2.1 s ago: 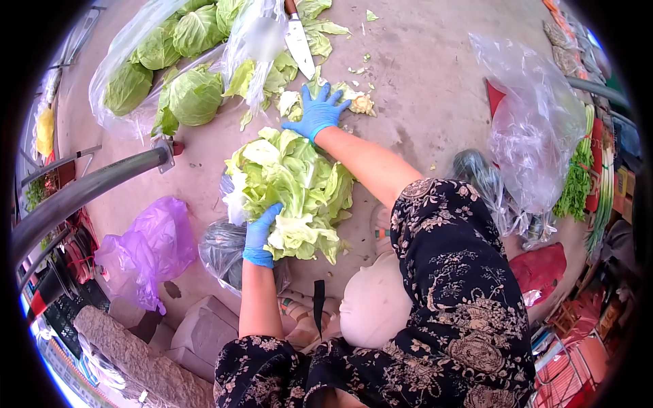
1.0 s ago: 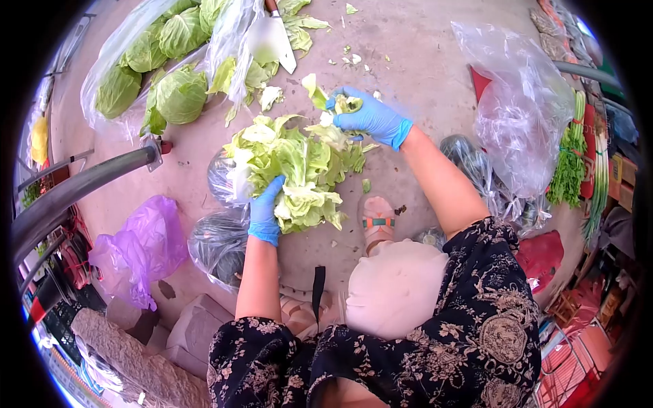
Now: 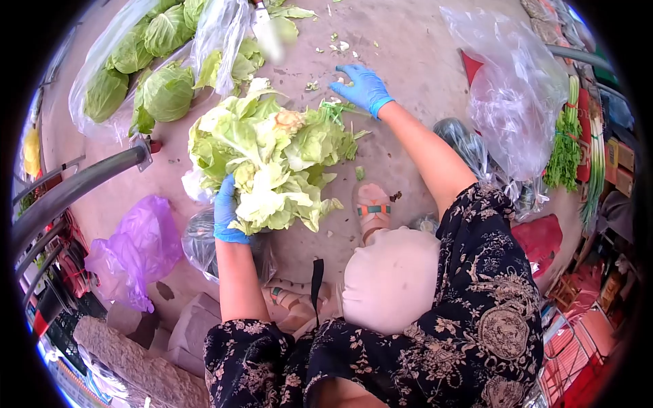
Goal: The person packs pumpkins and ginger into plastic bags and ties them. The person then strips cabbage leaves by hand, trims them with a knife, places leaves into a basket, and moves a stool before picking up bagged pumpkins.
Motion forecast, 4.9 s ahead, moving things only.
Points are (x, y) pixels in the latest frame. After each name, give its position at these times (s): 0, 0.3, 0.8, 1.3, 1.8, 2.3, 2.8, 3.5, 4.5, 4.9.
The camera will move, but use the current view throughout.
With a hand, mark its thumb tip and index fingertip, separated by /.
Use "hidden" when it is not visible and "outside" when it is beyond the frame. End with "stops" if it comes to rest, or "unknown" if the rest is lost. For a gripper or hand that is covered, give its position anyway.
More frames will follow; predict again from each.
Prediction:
bundle of cabbage leaves: (267, 161) (222, 155) (204, 165) (217, 170) (222, 188) (224, 180) (228, 161) (241, 141) (250, 136) (246, 133)
knife with wooden handle: (266, 29) (266, 29) (266, 29) (266, 29) (266, 29) (266, 29) (266, 29) (266, 29) (266, 29) (279, 36)
cabbage stem scrap with leaf bits: (288, 121) (206, 100) hidden hidden hidden hidden hidden hidden hidden hidden
handful of loose cabbage leaves: (241, 61) (241, 61) (241, 61) (241, 61) (241, 61) (238, 60) (306, 91) (246, 127) hidden hidden
left hand: (235, 174)/(246, 163) (162, 183)/(180, 163) (161, 192)/(173, 174) (183, 202)/(194, 184) (191, 216)/(201, 198) (188, 207)/(198, 190) (195, 194)/(209, 174) (229, 147)/(233, 132) (244, 156)/(247, 144) (244, 153)/(246, 143)
right hand: (331, 87)/(340, 68) (353, 164)/(330, 149) (304, 123)/(296, 89) (222, 51)/(230, 43) (129, 94)/(134, 90) (246, 73)/(210, 68) (317, 106)/(307, 93) (250, 132)/(263, 95) (266, 12)/(259, 9) (277, 2)/(271, 2)

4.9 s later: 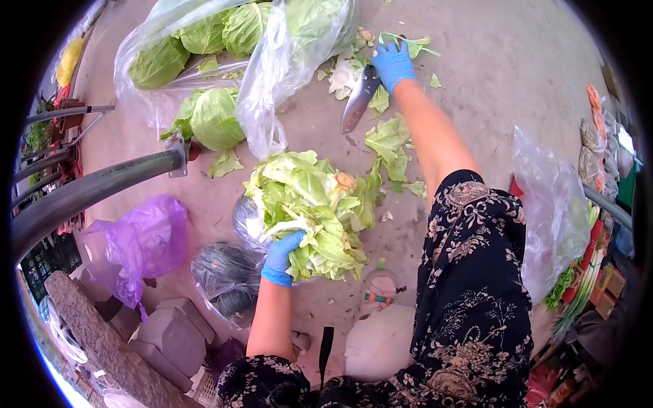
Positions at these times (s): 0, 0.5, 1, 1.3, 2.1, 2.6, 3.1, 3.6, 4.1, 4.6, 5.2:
bundle of cabbage leaves: (308, 212) (312, 214) (315, 214) (314, 217) (308, 224) (300, 236) (275, 252) (275, 251) (280, 248) hidden hidden
knife with wooden handle: (362, 94) (416, 57) (422, 105) (408, 63) (371, 109) (376, 148) (241, 122) (303, 142) stops
loose cabbage leaf scraps: (413, 46) (413, 46) (413, 46) (413, 46) (413, 46) (413, 46) (413, 46) (413, 46) (413, 46) (413, 46) (459, 121)
left hand: (302, 235)/(303, 219) (301, 236)/(303, 221) (300, 233)/(303, 216) (299, 232)/(303, 217) (290, 242)/(299, 225) (271, 256)/(284, 241) (240, 260)/(254, 246) (246, 262)/(259, 247) (250, 257)/(263, 240) unknown
right hand: (382, 64)/(376, 59) (432, 78)/(434, 75) (450, 119)/(446, 110) (429, 82)/(425, 77) (403, 124)/(398, 114) (412, 173)/(403, 159) (266, 148)/(261, 131) (333, 138)/(334, 117) (344, 189)/(370, 151) (346, 180)/(352, 157) (433, 123)/(439, 112)

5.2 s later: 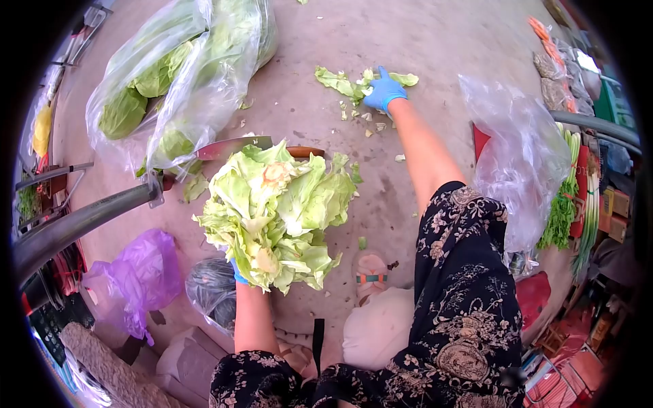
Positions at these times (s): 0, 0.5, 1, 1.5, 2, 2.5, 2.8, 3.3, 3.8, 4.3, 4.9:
bundle of cabbage leaves: hidden hidden (322, 319) (357, 387) outside outside outside outside outside outside outside
folding wooden stool with woven seat: hidden hidden (397, 398) (397, 398) (397, 398) (397, 398) (397, 398) (397, 398) (397, 398) (397, 398) (438, 388)
loose cabbage leaf scraps: (386, 82) (339, 148) (340, 287) hidden hidden hidden hidden hidden hidden hidden hidden
right hand: (368, 95)/(372, 84) (333, 158)/(326, 153) (338, 303)/(316, 303) unknown

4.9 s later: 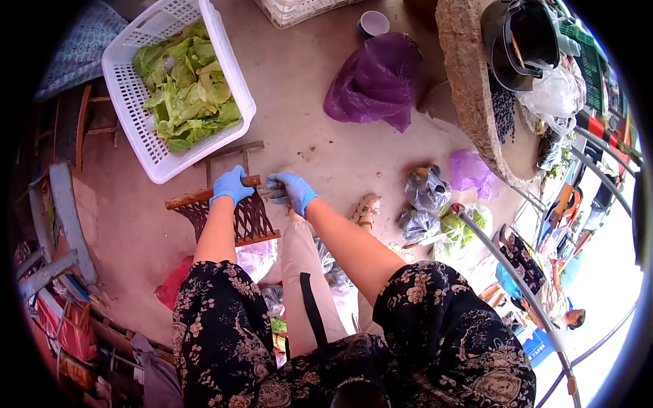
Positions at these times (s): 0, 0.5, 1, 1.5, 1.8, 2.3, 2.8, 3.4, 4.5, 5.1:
folding wooden stool with woven seat: (227, 209) (250, 240) (362, 207) (412, 218) (422, 237) (423, 260) (413, 281) (383, 282) (407, 288) (407, 288)
left hand: (251, 190)/(241, 177) (277, 234)/(270, 226) (428, 215)/(423, 208) (473, 233)/(470, 229) (469, 255)/(468, 252) (460, 266)/(458, 261) (439, 290)/(440, 282) (425, 261)/(423, 256) (428, 182)/(428, 172) (426, 201)/(422, 193)
right hand: (276, 174)/(268, 178) (344, 200)/(334, 203) (446, 221)/(430, 212) (459, 274)/(450, 265) (447, 283)/(438, 280) (444, 296)/(434, 295) (425, 303)/(418, 300) (394, 296)/(388, 298) (416, 220)/(413, 220) (419, 227)/(414, 225)

